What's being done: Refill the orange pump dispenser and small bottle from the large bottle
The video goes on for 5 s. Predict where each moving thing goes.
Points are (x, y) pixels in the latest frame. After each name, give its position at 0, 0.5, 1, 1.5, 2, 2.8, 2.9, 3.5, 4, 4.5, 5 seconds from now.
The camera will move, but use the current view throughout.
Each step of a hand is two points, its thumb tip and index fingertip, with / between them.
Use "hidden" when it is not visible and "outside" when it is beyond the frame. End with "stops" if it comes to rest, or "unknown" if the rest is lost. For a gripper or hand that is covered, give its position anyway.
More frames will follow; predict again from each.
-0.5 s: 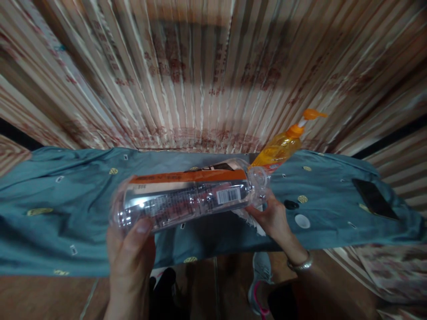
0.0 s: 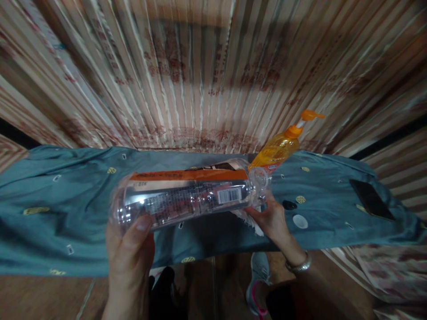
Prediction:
left hand: (156, 206)/(138, 179) (154, 209)/(136, 181) (155, 211)/(132, 178) (151, 212)/(135, 180) (155, 216)/(135, 180) (153, 215)/(132, 178) (154, 215)/(133, 178) (157, 214)/(134, 177) (155, 215)/(134, 178) (152, 214)/(131, 179) (150, 213)/(131, 179)

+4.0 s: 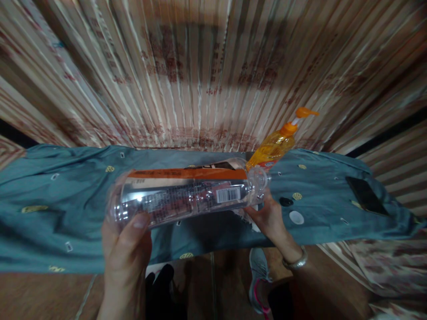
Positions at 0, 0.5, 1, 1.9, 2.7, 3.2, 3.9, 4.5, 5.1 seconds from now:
left hand: (151, 209)/(131, 174) (148, 208)/(128, 175) (146, 207)/(128, 176) (150, 209)/(129, 175) (154, 206)/(137, 177) (152, 206)/(137, 180) (153, 205)/(134, 175) stops

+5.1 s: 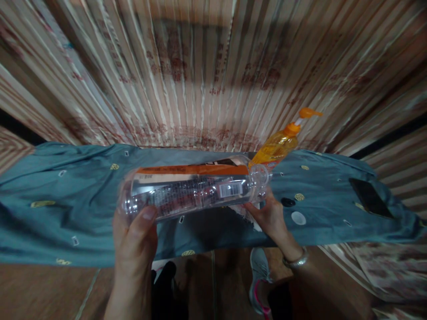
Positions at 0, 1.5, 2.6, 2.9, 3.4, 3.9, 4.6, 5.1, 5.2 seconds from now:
large clear bottle with orange label: (193, 188) (201, 189) stops
left hand: (157, 200)/(141, 173) (163, 202)/(151, 177) (166, 202)/(150, 174) (165, 201)/(152, 176) stops

